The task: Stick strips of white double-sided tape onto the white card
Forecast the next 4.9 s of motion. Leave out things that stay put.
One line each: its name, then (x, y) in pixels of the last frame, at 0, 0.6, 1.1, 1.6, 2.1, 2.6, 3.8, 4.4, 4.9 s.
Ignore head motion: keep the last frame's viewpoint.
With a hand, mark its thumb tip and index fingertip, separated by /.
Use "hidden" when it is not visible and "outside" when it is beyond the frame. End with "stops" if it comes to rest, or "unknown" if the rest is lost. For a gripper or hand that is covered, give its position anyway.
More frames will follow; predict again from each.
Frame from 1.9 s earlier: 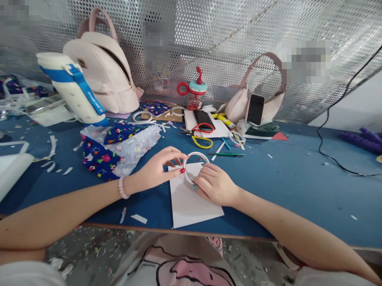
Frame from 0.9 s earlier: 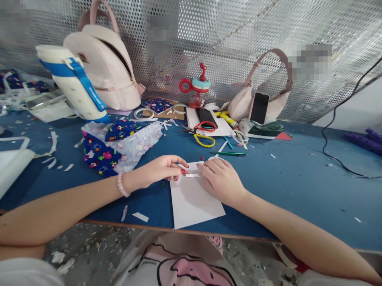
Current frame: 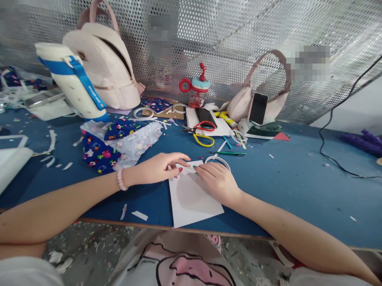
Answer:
white card: (194, 195) (201, 196) (205, 198) stops
left hand: (180, 171)/(191, 160) (177, 190)/(191, 169) (177, 188)/(191, 175) (177, 188)/(190, 177) (177, 187)/(190, 176) (179, 188)/(190, 177) (181, 192)/(188, 178) (180, 189)/(187, 188) (178, 182)/(189, 175)
right hand: (200, 173)/(193, 171) (194, 181)/(189, 182) (192, 187)/(185, 191) (192, 188)/(186, 192) (192, 188)/(185, 192) (192, 188)/(186, 192) (206, 187)/(202, 178) (221, 185)/(222, 176) (223, 186)/(223, 176)

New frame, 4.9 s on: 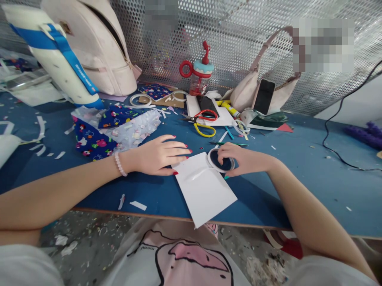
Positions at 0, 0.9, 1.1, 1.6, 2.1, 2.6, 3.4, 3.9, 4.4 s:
white double-sided tape roll: (221, 160) (225, 156) (224, 153) (241, 138) (231, 153) (226, 152) stops
left hand: (177, 173)/(188, 165) (174, 180)/(182, 190) (174, 181)/(182, 190) (176, 184)/(183, 191) (180, 184)/(181, 186) (181, 183)/(181, 184) (182, 178)/(182, 183) (183, 180)/(176, 179) (185, 180)/(176, 180)
right hand: (223, 176)/(224, 167) (232, 166)/(224, 158) (233, 153)/(222, 149) (237, 140)/(225, 139) (226, 164)/(226, 161) (215, 167)/(214, 168) (198, 178)/(196, 182) (197, 179)/(196, 185) (199, 177)/(198, 180)

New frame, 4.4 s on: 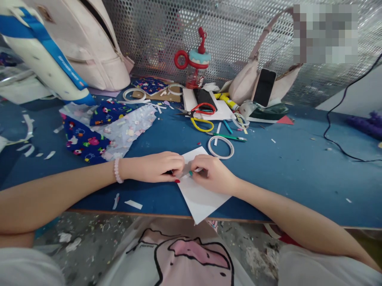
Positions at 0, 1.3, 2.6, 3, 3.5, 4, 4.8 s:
white double-sided tape roll: (221, 147) (221, 147) (221, 147) (221, 147) (221, 147) (229, 140) (242, 133)
left hand: (181, 177)/(172, 178) (178, 179)/(180, 184) (180, 176)/(180, 180) (180, 177)/(186, 180) (184, 182)/(186, 179) (186, 183)/(183, 178) (188, 181)/(183, 180)
right hand: (197, 174)/(196, 177) (194, 171)/(193, 178) (194, 172)/(195, 176) (206, 163)/(198, 158) (219, 160)/(221, 153) (233, 144)/(230, 146) (227, 145)/(233, 149)

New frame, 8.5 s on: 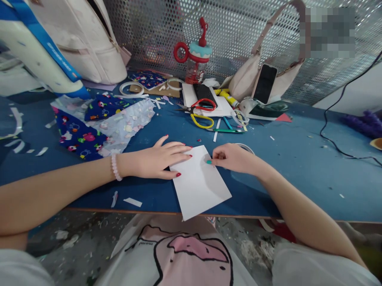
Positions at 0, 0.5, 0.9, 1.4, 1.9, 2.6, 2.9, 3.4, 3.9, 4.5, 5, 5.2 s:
white card: (199, 182) (199, 182) (199, 182) (199, 182) (199, 182) (204, 166) (194, 154) (179, 143) (176, 138) stops
white double-sided tape roll: (241, 153) (241, 153) (241, 153) (241, 153) (241, 153) (245, 154) (240, 151) (235, 154) (239, 166) stops
left hand: (178, 173)/(191, 160) (179, 174)/(191, 160) (178, 174)/(191, 160) (179, 176)/(195, 175) (179, 176)/(194, 175) (184, 159)/(183, 133) (177, 143)/(180, 126) (163, 142)/(166, 150) (158, 123)/(166, 126) (164, 151)/(177, 143) (171, 158)/(186, 152) (172, 157)/(186, 153)
right hand: (208, 162)/(217, 166) (212, 160)/(217, 164) (215, 163)/(217, 164) (218, 161)/(215, 164) (217, 161)/(215, 163) (220, 146)/(218, 147) (219, 142)/(213, 143) (216, 147)/(208, 147) (222, 139)/(217, 139) (226, 134)/(218, 133) (207, 131)/(198, 136) (212, 129)/(199, 136)

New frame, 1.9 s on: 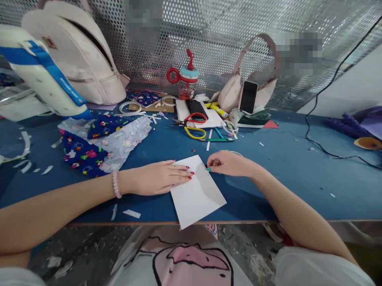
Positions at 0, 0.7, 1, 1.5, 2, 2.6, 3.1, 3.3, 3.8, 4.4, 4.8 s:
white card: (196, 191) (199, 174) (188, 164) (173, 155) (172, 150) stops
white double-sided tape roll: (233, 160) (236, 161) (230, 159) (226, 161) (231, 173) stops
left hand: (175, 186)/(190, 184) (179, 169)/(177, 145) (171, 155)/(174, 140) (159, 155)/(162, 162) (154, 138)/(162, 140) (161, 163)/(173, 154) (167, 169)/(181, 162) (169, 168)/(182, 163) (174, 170)/(184, 162) stops
right hand: (211, 169)/(209, 171) (212, 155)/(211, 156) (210, 152)/(206, 152) (208, 156)/(201, 156) (215, 148)/(210, 149) (218, 143)/(211, 143) (200, 142)/(192, 147) stops

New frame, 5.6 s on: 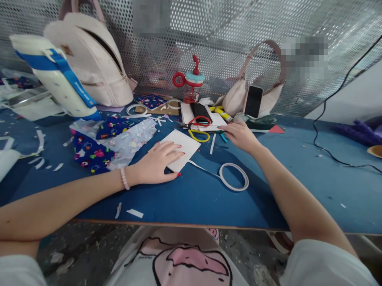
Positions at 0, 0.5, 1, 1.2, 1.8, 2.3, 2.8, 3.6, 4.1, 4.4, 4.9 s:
white card: (177, 149) (176, 149) (174, 147) (174, 148) (174, 149) (174, 151) (172, 147) (166, 139) (184, 173) (188, 176) (195, 187)
white double-sided tape roll: (234, 177) (234, 177) (234, 177) (234, 177) (234, 177) (234, 179) (232, 177) (230, 177) (226, 174) (226, 176) (224, 173)
left hand: (179, 173)/(184, 155) (178, 172)/(179, 145) (176, 171)/(176, 147) (177, 171)/(176, 150) (177, 172)/(176, 150) (177, 171)/(177, 150) (173, 166)/(172, 141) (153, 138)/(158, 138) (169, 158)/(174, 152) (171, 158)/(177, 150) (174, 170)/(179, 168)
right hand: (225, 133)/(218, 130) (213, 144)/(215, 145) (194, 165)/(198, 166) (194, 166)/(198, 167) (195, 166)/(199, 168) (196, 170)/(201, 171) (197, 164)/(202, 163) (200, 163)/(211, 167) (200, 162)/(205, 166) (200, 168)/(206, 173) (186, 184)/(196, 188)

